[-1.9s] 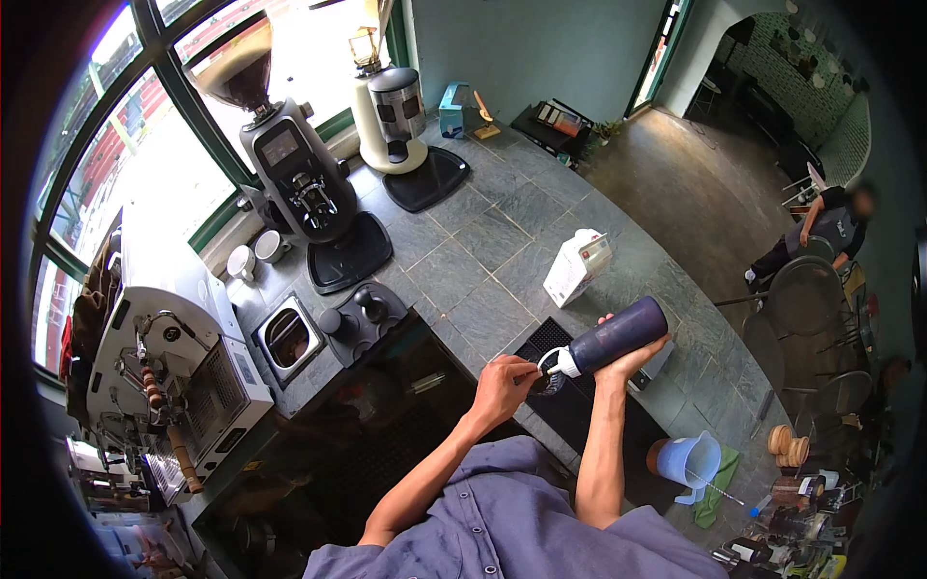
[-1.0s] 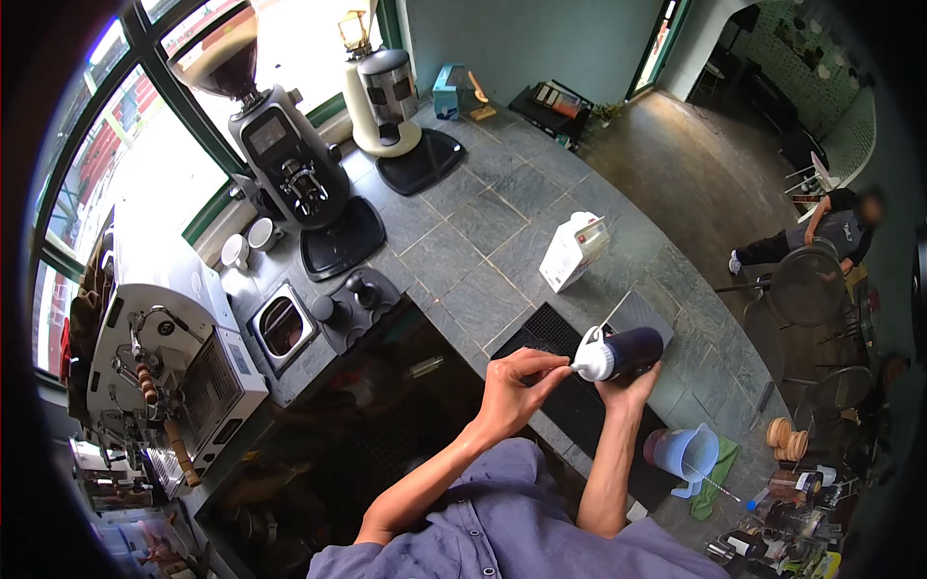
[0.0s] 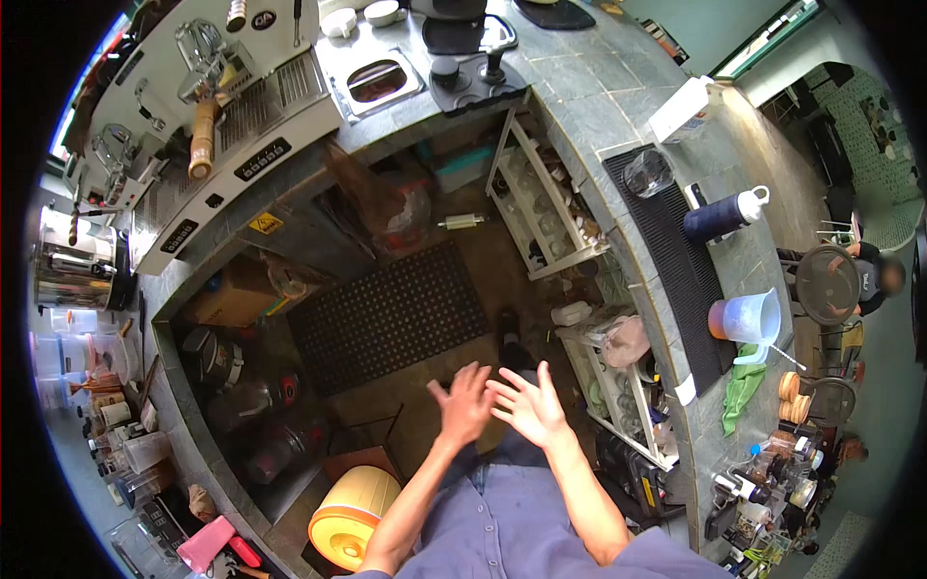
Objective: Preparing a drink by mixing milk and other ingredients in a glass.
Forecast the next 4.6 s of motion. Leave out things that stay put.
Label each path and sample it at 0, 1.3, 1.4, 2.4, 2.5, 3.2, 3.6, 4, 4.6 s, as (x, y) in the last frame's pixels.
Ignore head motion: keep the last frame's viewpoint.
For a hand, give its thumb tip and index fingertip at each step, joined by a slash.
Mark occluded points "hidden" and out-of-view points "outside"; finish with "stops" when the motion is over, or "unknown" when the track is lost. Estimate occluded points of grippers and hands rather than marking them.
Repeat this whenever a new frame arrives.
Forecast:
small clear glass: hidden (492, 291) (478, 311) (204, 459) (203, 452) (230, 429) (236, 433) (215, 430) (154, 433)
white plastic container with orange flip spout: hidden hidden hidden (70, 333) (70, 333) (84, 298) (84, 303) (54, 288) hidden
left hand: (491, 398)/(482, 381) (477, 412)/(457, 403) (470, 412)/(445, 403) (206, 444)/(199, 465) (201, 435)/(196, 458) (233, 417)/(224, 438) (233, 420)/(234, 440) (219, 414)/(208, 434) (150, 426)/(150, 425)
right hand: (543, 362)/(498, 369) (479, 296)/(496, 274) (469, 317)/(482, 293) (108, 396)/(98, 378) (100, 364)/(91, 345) (93, 310)/(80, 297) (90, 317)/(81, 292) (58, 307)/(53, 287) unknown

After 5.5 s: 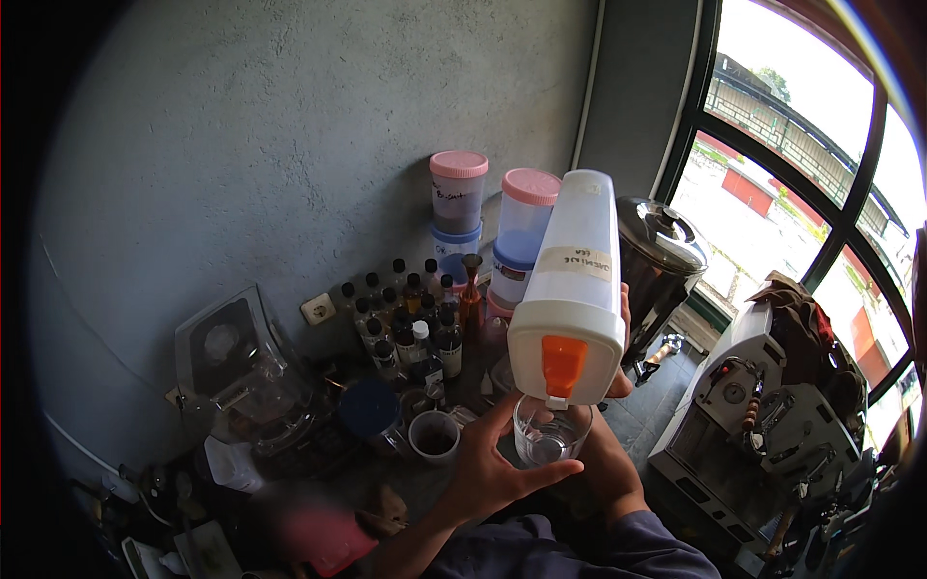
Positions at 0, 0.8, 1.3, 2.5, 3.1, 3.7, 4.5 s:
small clear glass: (550, 433) (560, 422) (574, 418) (563, 403) (564, 404) (540, 405) (498, 490)
white plastic container with orange flip spout: (571, 289) (581, 260) (602, 262) (594, 257) (606, 258) (577, 307) (500, 448)
left hand: (575, 471)/(548, 392) (581, 467)/(560, 371) (594, 462)/(576, 377) (584, 440)/(565, 358) (587, 441)/(564, 353) (566, 444)/(536, 366) (526, 523)/(488, 448)
right hand: (550, 331)/(588, 294) (612, 372)/(629, 331) (609, 367)/(648, 312) (594, 346)/(627, 338) (600, 354)/(631, 342) (548, 333)/(607, 323) (515, 499)/(532, 453)

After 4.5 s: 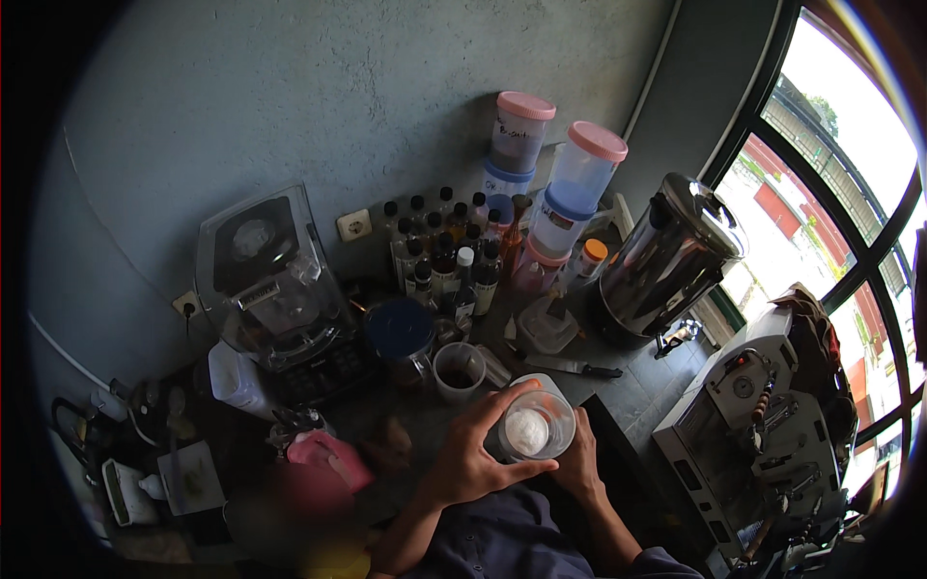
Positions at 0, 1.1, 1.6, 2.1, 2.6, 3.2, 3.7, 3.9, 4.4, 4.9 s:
small clear glass: (535, 427) (560, 411) (631, 395) (630, 384) (631, 376) (625, 379) stops
white plastic container with orange flip spout: (537, 385) (437, 420) (452, 414) stops
left hand: (556, 467)/(532, 380) (579, 447)/(562, 378) (644, 398)/(646, 358) (656, 361)/(665, 354) (648, 369)/(662, 362) (647, 305)/(643, 299) (629, 189)/(630, 198) (626, 190)/(629, 201) (632, 196)/(637, 203) (637, 201)/(639, 205)
right hand: (528, 449)/(554, 401) (483, 459)/(484, 433) (639, 404)/(627, 390) (642, 384)/(635, 369) (640, 381)/(634, 366) (639, 383)/(632, 369) stops

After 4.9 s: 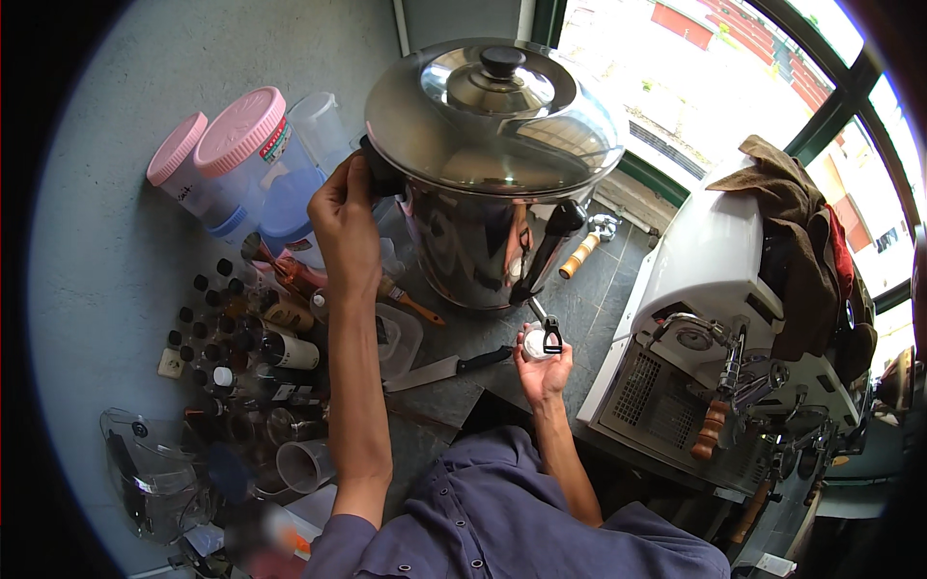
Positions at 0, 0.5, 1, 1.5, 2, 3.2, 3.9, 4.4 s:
stainless steel hot water urn: (490, 174) (508, 173) (516, 171) (524, 170) (528, 170) (531, 170) (534, 169) (506, 172)
left hand: (357, 155)/(379, 148) (375, 150)/(392, 140) (388, 147)/(403, 139) (392, 147)/(402, 139) (397, 145)/(411, 137) (402, 145)/(417, 137) (405, 144)/(417, 135) (371, 160)/(386, 151)

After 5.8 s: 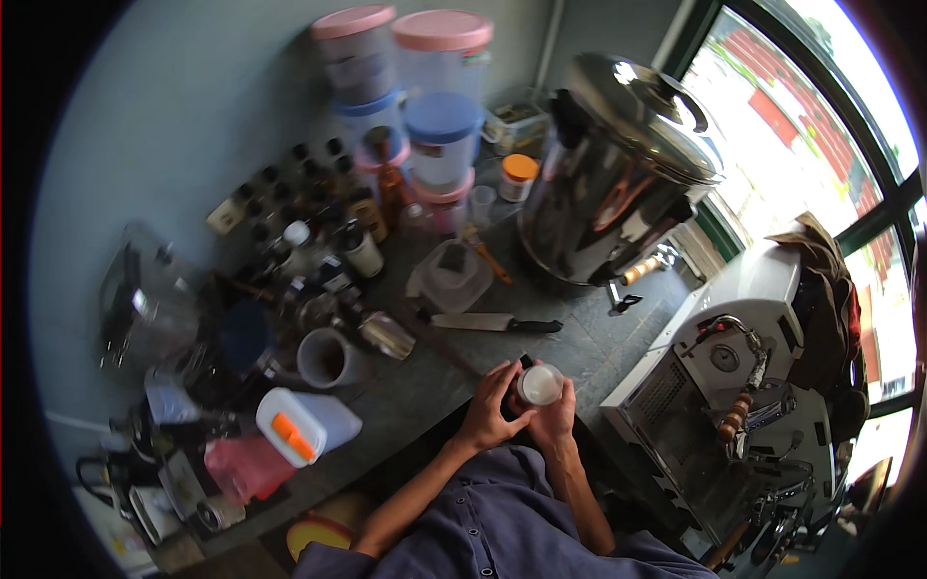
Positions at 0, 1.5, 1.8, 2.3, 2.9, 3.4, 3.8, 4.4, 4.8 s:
small clear glass: (537, 386) (393, 416) (392, 413) (392, 413) (392, 413) (392, 413) hidden hidden hidden
left hand: (532, 413)/(518, 361) (423, 416)/(388, 398) (436, 467)/(406, 450) (339, 558)/(319, 535) outside outside (187, 561)/(178, 554) (158, 551)/(159, 551) (125, 472)/(114, 457)
right hand: (560, 377)/(535, 363) (432, 424)/(424, 387) (437, 454)/(428, 450) (309, 558)/(297, 537) outside outside (151, 529)/(158, 526) (213, 493)/(216, 489) (173, 499)/(177, 501)

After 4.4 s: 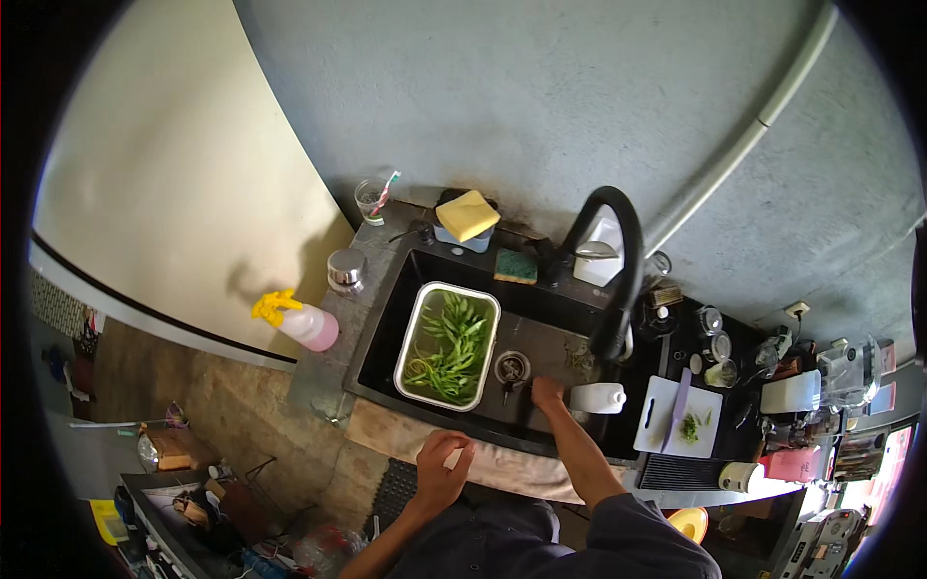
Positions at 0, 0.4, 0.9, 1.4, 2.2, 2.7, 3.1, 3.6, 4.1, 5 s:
long metal bar spoon: (558, 394) (557, 383) (558, 420) (546, 425) (553, 412) (556, 416) (557, 393) (530, 403) (546, 403) (553, 406)
left hand: (475, 443)/(471, 442) (527, 279)/(541, 246) (571, 358)/(565, 334) (573, 368)/(574, 387) (576, 366)/(576, 378) (587, 373)/(581, 393) (589, 345)/(590, 349) (587, 347)/(581, 355) (579, 366)/(576, 370) (582, 367)/(576, 379)
right hand: (533, 394)/(536, 392) (553, 383)/(551, 389) (562, 414)/(553, 416) (551, 425)/(543, 425) (552, 421)/(547, 423) (554, 421)/(553, 424) (566, 376)/(562, 379) (539, 391)/(525, 386) (541, 406)/(532, 399) (553, 411)/(540, 405)

